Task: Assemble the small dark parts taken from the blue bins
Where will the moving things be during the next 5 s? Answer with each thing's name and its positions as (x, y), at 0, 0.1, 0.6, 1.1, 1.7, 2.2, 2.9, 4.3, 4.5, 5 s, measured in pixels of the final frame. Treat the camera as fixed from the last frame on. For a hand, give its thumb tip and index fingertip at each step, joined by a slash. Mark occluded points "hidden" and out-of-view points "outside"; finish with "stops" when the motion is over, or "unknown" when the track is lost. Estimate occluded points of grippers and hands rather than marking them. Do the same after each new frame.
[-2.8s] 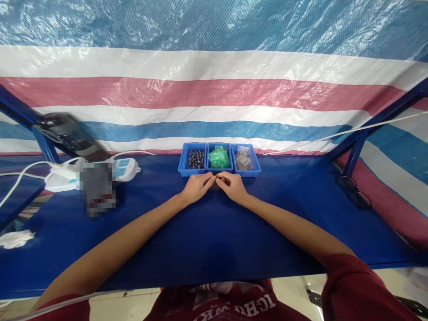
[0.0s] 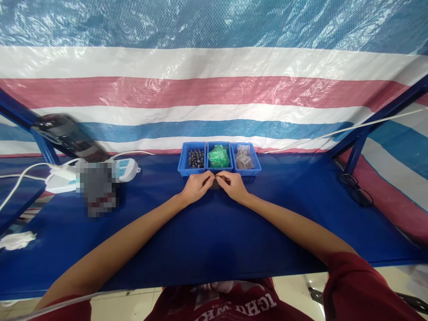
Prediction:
right hand: (218, 178)/(215, 180) (218, 178)/(215, 180) (217, 179)/(214, 182) (219, 177)/(216, 180) (220, 175)/(217, 179) (207, 208)/(209, 201) (213, 183)/(216, 188) (211, 184)/(214, 186) stops

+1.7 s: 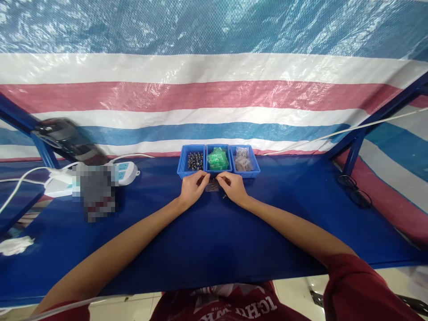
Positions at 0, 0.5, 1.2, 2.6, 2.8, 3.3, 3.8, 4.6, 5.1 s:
left hand: (209, 176)/(208, 180) (207, 175)/(207, 179) (208, 177)/(208, 180) (211, 179)/(211, 181) (211, 179)/(212, 181) (212, 180)/(212, 181) (211, 179)/(212, 181) (209, 176)/(209, 175) (213, 181)/(216, 176)
right hand: (219, 178)/(216, 181) (207, 210)/(208, 204) (213, 185)/(215, 191) (211, 186)/(213, 189) (211, 186)/(213, 189) (210, 188)/(213, 191) (210, 189)/(214, 191) (216, 181)/(213, 183) (220, 178)/(221, 189)

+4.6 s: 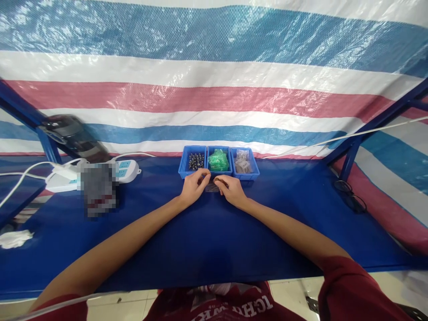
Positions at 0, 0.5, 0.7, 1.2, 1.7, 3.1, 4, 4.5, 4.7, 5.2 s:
small dark part: (211, 174) (217, 179) (218, 179) (217, 181) (214, 176) (218, 179) (217, 179) (213, 174) (213, 173) (215, 179)
left hand: (210, 176)/(210, 175) (214, 181)/(217, 176) (215, 183)/(218, 179) (215, 184)/(215, 181) (212, 179)/(212, 178) (215, 183)/(218, 179) (215, 182)/(217, 178) (210, 178)/(212, 173) (211, 179)/(212, 175) (214, 180)/(214, 177)
right hand: (216, 181)/(214, 184) (220, 178)/(221, 190) (221, 178)/(222, 190) (221, 178)/(222, 190) (217, 181)/(215, 179) (220, 179)/(223, 190) (219, 180)/(220, 188) stops

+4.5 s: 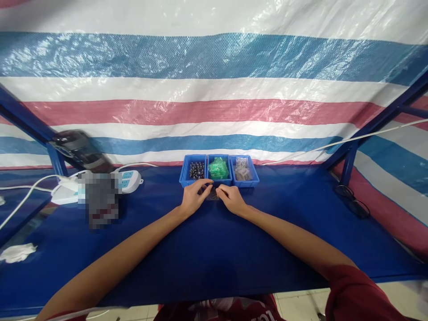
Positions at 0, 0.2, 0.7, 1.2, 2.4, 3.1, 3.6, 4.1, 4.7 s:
right hand: (217, 190)/(220, 199) (217, 190)/(220, 199) (217, 191)/(220, 200) (217, 192)/(216, 197) (217, 190)/(214, 192) (217, 188)/(215, 190) (218, 188)/(216, 188) (218, 188)/(216, 192) (218, 188)/(216, 192)

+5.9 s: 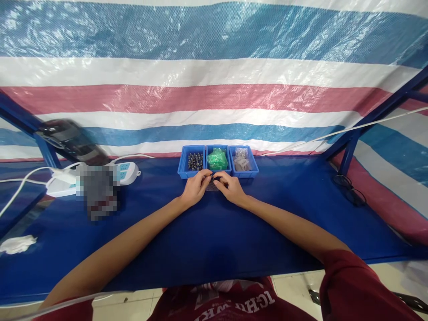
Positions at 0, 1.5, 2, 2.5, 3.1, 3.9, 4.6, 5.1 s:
left hand: (209, 179)/(211, 173) (212, 181)/(213, 176) (211, 179)/(213, 174) (205, 178)/(208, 180) (194, 156)/(195, 162) (206, 176)/(208, 174) (207, 175)/(210, 173) (212, 180)/(214, 179)
right hand: (216, 182)/(213, 178) (218, 178)/(216, 183) (219, 177)/(216, 182) (218, 179)/(215, 184) (218, 179)/(214, 183) (212, 189)/(211, 184) (215, 184)/(213, 186) (220, 178)/(218, 180)

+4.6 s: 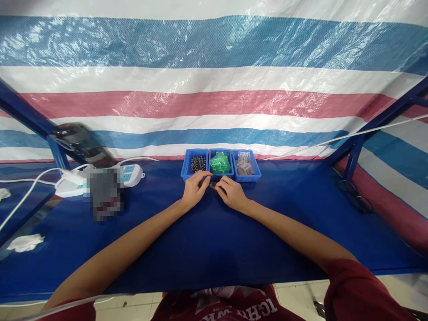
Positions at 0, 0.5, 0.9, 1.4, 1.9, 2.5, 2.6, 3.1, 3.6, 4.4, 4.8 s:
left hand: (210, 179)/(213, 177) (214, 184)/(216, 182) (212, 182)/(214, 182) (213, 183)/(215, 183) stops
right hand: (217, 188)/(216, 190) (222, 182)/(220, 183) (220, 183)/(219, 184) (221, 184)/(221, 185) (223, 185)/(223, 186) (221, 186)/(221, 186) (220, 186)/(221, 186) (221, 184)/(221, 184) (221, 184)/(220, 183) (221, 184)/(220, 184) (221, 183)/(223, 187)

